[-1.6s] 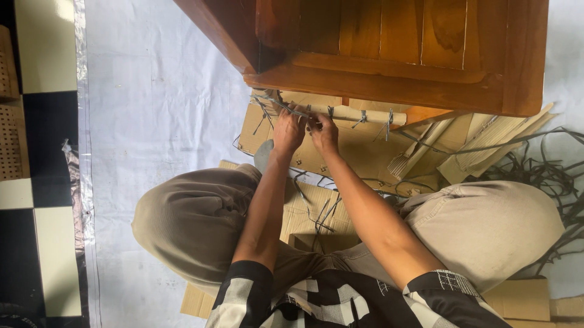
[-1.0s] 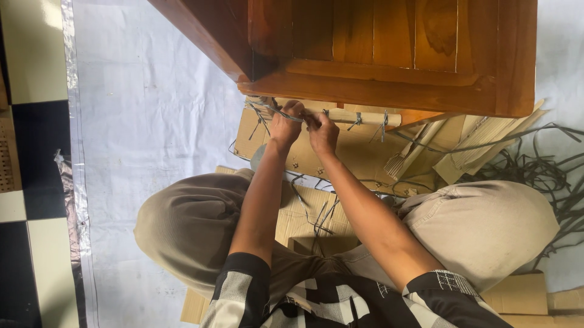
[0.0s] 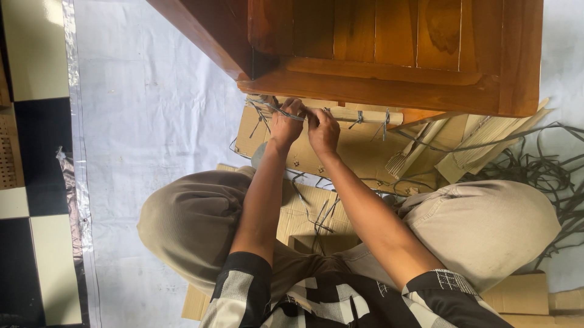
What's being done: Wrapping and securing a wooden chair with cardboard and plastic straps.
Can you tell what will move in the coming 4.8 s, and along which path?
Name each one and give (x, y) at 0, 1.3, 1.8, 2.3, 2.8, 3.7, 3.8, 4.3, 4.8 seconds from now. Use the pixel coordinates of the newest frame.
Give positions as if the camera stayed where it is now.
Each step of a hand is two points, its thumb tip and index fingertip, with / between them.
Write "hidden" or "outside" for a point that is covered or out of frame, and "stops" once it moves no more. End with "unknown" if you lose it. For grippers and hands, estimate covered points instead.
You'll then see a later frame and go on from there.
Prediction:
right hand: (309, 114)/(308, 114) (305, 116)/(305, 116) (306, 114)/(305, 115) (306, 126)/(308, 125) (305, 128)/(305, 127) (306, 114)/(306, 112) (306, 115)/(307, 113) (309, 114)/(313, 113) (309, 112)/(308, 110)

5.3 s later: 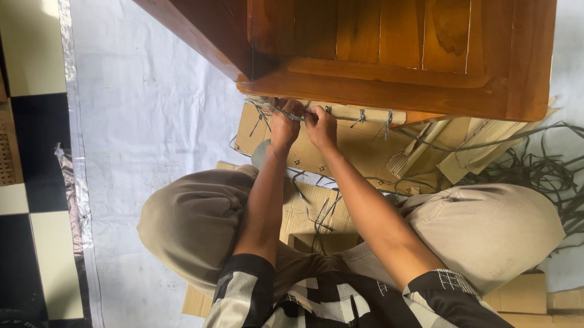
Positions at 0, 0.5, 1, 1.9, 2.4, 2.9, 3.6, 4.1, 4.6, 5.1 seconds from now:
varnished wooden chair: (385, 49) (385, 49) (385, 49) (385, 49) (385, 49) (385, 49) (385, 49) (385, 49) (377, 26) (351, 14)
large flat cardboard sheet: (354, 149) (354, 149) (354, 149) (354, 149) (354, 149) (354, 149) (354, 149) (354, 149) (354, 149) (354, 123)
left hand: (301, 112)/(303, 111) (303, 114)/(303, 110) (298, 111)/(298, 109) (297, 111)/(298, 108) (322, 137)/(314, 112) (363, 158)/(368, 143) (349, 179)/(351, 177) (377, 108)/(350, 89) (348, 75)/(311, 65) (323, 57)/(290, 49)
right hand: (305, 117)/(306, 113) (305, 116)/(304, 111) (303, 121)/(305, 120) (303, 144)/(305, 143) (334, 164)/(336, 163) (378, 178)/(378, 176) (395, 161)/(395, 158) (525, 91)/(514, 89) (533, 57)/(518, 42) (515, 55)/(508, 25)

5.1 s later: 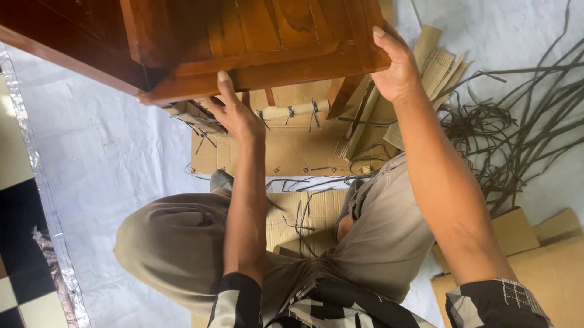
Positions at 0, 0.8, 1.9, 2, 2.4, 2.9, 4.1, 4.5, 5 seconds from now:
varnished wooden chair: (242, 38) (197, 32) (217, 10) stops
large flat cardboard sheet: (292, 128) (270, 118) (302, 110) stops
folded cardboard strip: (359, 120) (359, 120) (359, 120) (359, 120) (325, 149) (366, 117) (370, 131) stops
folded cardboard strip: hidden hidden hidden hidden hidden hidden (419, 112) (401, 123) (404, 123)
long cardboard strip: (422, 55) (422, 55) (422, 55) (422, 55) (422, 55) (422, 55) (422, 55) (482, 99) (463, 94)
left hand: (223, 80)/(204, 81) (149, 54)/(152, 48) (177, 102)/(187, 100) (229, 127)/(230, 126) (304, 178)/(304, 161) (335, 156)/(335, 148) (325, 175)/(330, 164) stops
right hand: (375, 35)/(364, 12) (318, 40)/(310, 34) (297, 100)/(295, 91) (310, 109)/(309, 108) (327, 161)/(328, 157) (347, 161)/(345, 160) (367, 162)/(379, 146) (337, 174)/(339, 166) (360, 168)/(358, 162)

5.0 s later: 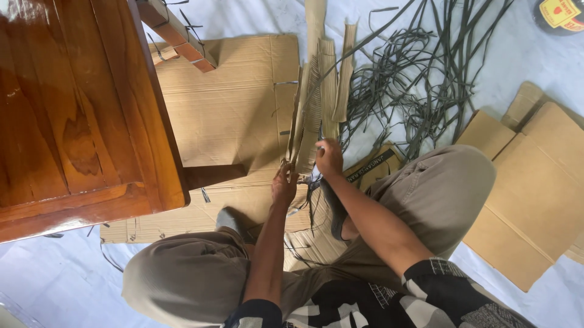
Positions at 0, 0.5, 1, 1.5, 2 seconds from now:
folded cardboard strip: (297, 118) (295, 113) (287, 111) stops
folded cardboard strip: (329, 89) (325, 88) (330, 98) (305, 107) (302, 110)
left hand: (296, 173)/(292, 165) (295, 171)/(293, 164) (282, 163)/(283, 158) (283, 159)/(284, 159) (287, 160)/(288, 161)
right hand: (321, 150)/(316, 146) (323, 133)/(321, 127) (319, 137)/(324, 125) (294, 154)/(299, 146) (287, 159)/(299, 147)

